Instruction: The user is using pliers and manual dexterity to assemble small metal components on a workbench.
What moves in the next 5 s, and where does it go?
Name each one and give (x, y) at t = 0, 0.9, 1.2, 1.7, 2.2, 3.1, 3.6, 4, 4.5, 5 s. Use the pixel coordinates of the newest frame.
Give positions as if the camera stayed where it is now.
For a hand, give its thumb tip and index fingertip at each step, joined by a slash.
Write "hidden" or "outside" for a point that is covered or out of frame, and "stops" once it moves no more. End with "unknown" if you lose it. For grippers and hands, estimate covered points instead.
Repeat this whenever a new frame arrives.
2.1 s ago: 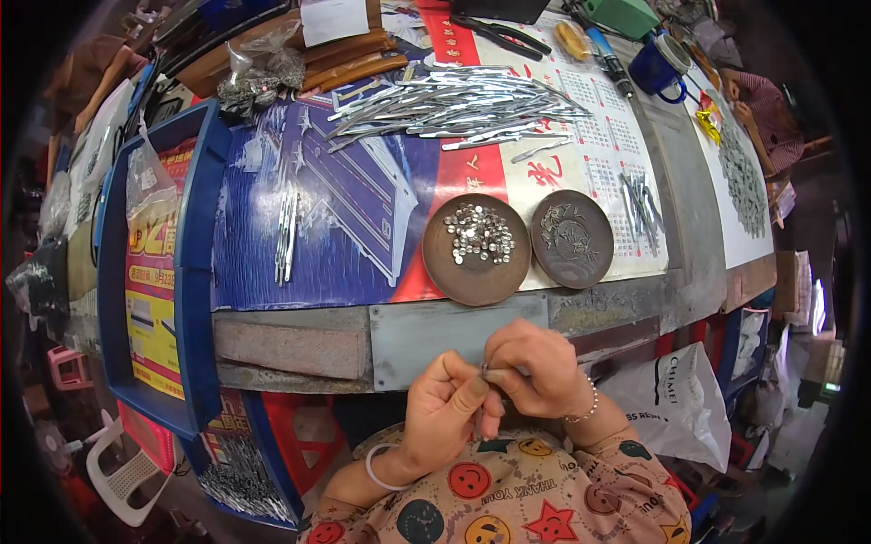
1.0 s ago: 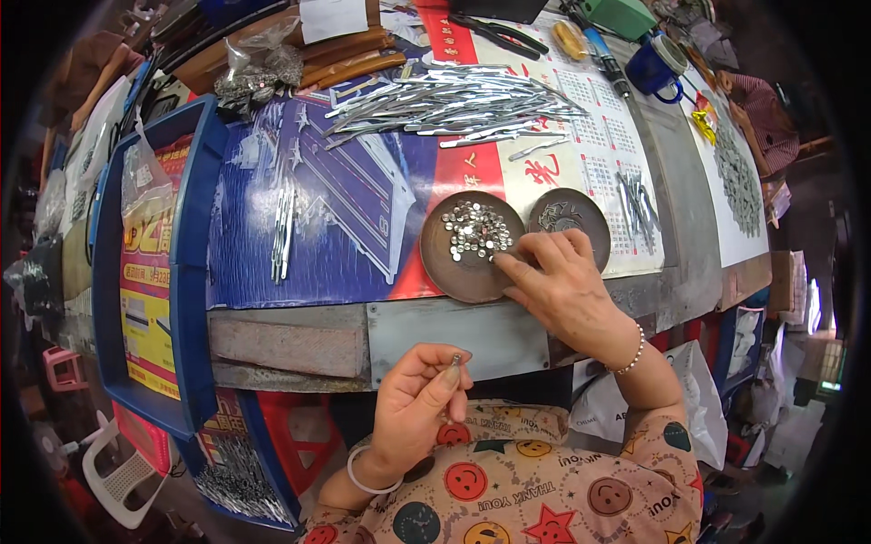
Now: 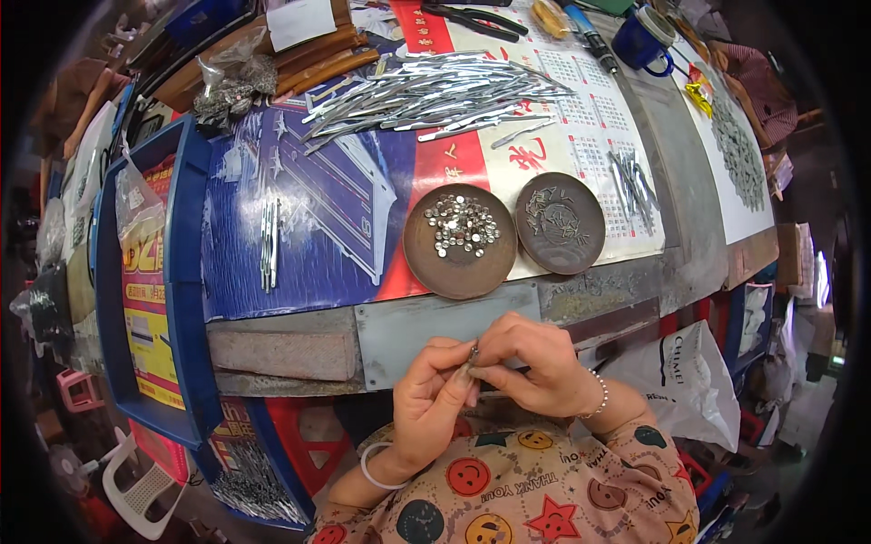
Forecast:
thin metal strip assembly: (472, 356) (452, 367) (475, 375) (480, 384) (451, 375) (460, 393) (473, 371) (500, 375) (504, 373) (588, 307)
small round metal cap: (472, 362) (455, 369) (476, 375) (483, 384) (452, 375) (462, 393) (474, 371) hidden hidden hidden
left hand: (466, 375)/(473, 346) (454, 384)/(443, 365) (468, 390)/(464, 370) (480, 400)/(474, 381) (452, 389)/(437, 373) (460, 404)/(447, 391) (467, 392)/(463, 385) (488, 389)/(488, 378) (491, 385)/(495, 381) (505, 384)/(502, 355)
right hand: (482, 373)/(489, 363) (455, 376)/(465, 361) (456, 385)/(482, 377) (484, 340)/(540, 269) (458, 363)/(474, 336) (456, 396)/(494, 313) (493, 359)/(537, 299) (479, 387)/(499, 371) (557, 367)/(498, 370) (610, 283)/(601, 282)

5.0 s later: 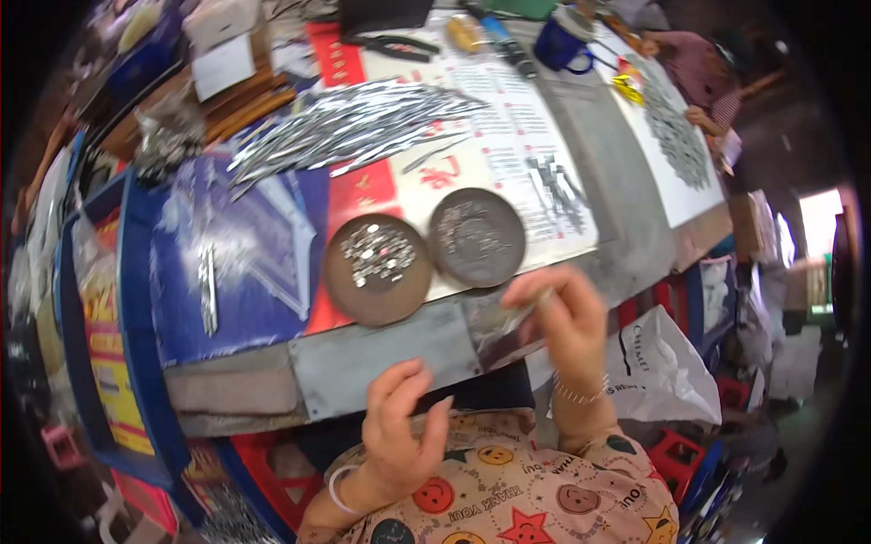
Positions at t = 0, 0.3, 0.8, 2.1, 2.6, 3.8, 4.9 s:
thin metal strip assembly: (514, 318) (556, 186) hidden hidden hidden hidden hidden
thin metal strip: (433, 152) (433, 152) hidden (408, 383) (416, 380) (408, 376) (414, 380)
left hand: (440, 402)/(428, 375) (437, 406)/(431, 382) (415, 409)/(418, 401) (406, 395)/(422, 379) (408, 396)/(424, 384) (392, 380)/(410, 387) (406, 388)/(407, 395)
right hand: (534, 291)/(526, 291) (564, 185)/(570, 181) (441, 165)/(430, 157) (493, 237)/(497, 227) (504, 239)/(509, 231) (429, 373)/(415, 365) (417, 387)/(406, 372)

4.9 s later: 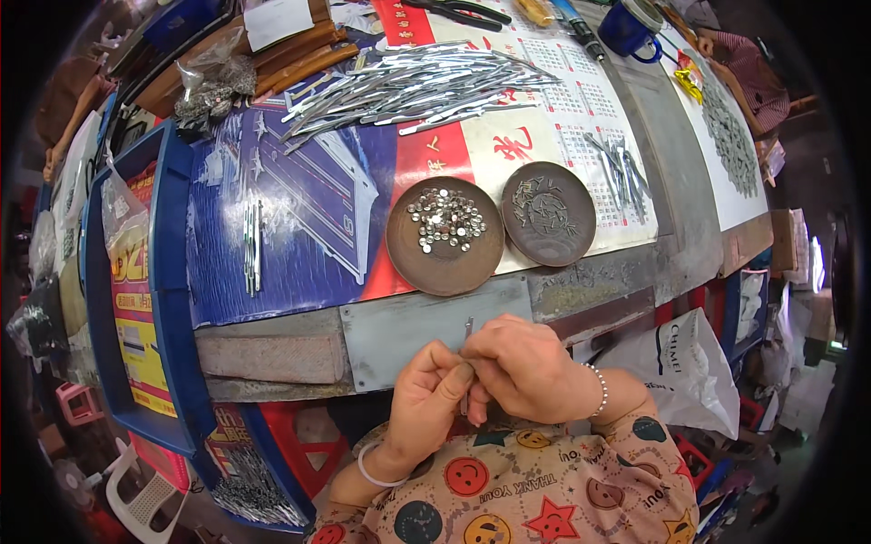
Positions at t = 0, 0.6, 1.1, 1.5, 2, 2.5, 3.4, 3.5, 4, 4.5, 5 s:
thin metal strip: (467, 356) (473, 367) (490, 364) (485, 380) (485, 375) (489, 375) (457, 371) (449, 370) (467, 354) (460, 347) (467, 356)
left hand: (461, 364)/(461, 373) (461, 366)/(473, 370) (472, 381)/(484, 362) (476, 390)/(484, 374) (474, 385)/(487, 371) (476, 391)/(488, 374) (446, 394)/(453, 373) (436, 394)/(444, 373) (454, 379)/(461, 360) (453, 370)/(457, 347) (460, 379)/(466, 350)
right hand: (475, 364)/(468, 348) (480, 362)/(474, 348) (489, 360)/(501, 352) (481, 356)/(505, 364) (481, 361)/(497, 362) (487, 365)/(502, 362) (491, 272)/(477, 251) (488, 270)/(471, 249) (499, 288)/(486, 279) (481, 379)/(486, 369) (473, 372)/(484, 361)

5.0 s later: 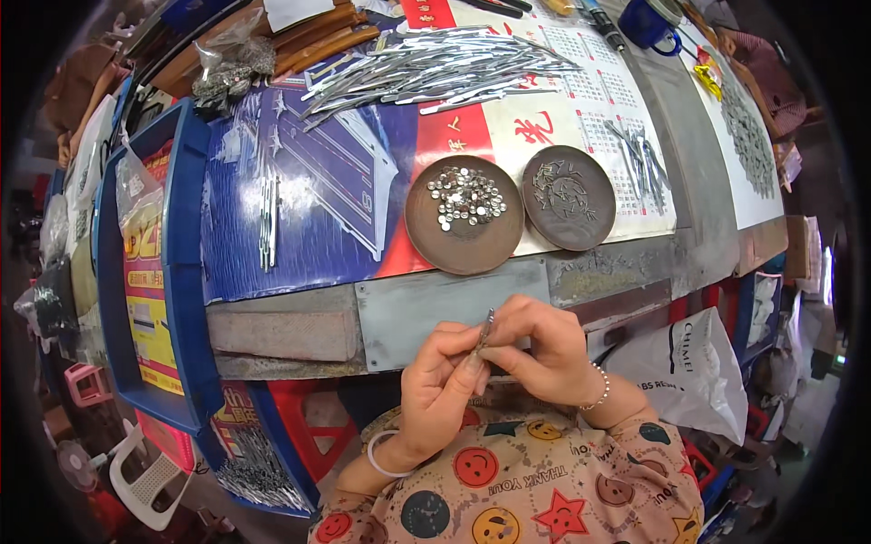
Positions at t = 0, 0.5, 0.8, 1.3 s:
thin metal strip: (483, 337) (462, 350) (465, 351) (505, 352)
small round metal cap: hidden (469, 352) (468, 357) (508, 352)
left hand: (475, 362)/(482, 331) (461, 371)/(453, 353) (455, 376)/(450, 358) (490, 382)/(487, 359)
right hand: (489, 354)/(499, 343) (466, 357)/(474, 338) (456, 365)/(470, 349) (477, 360)/(502, 355)

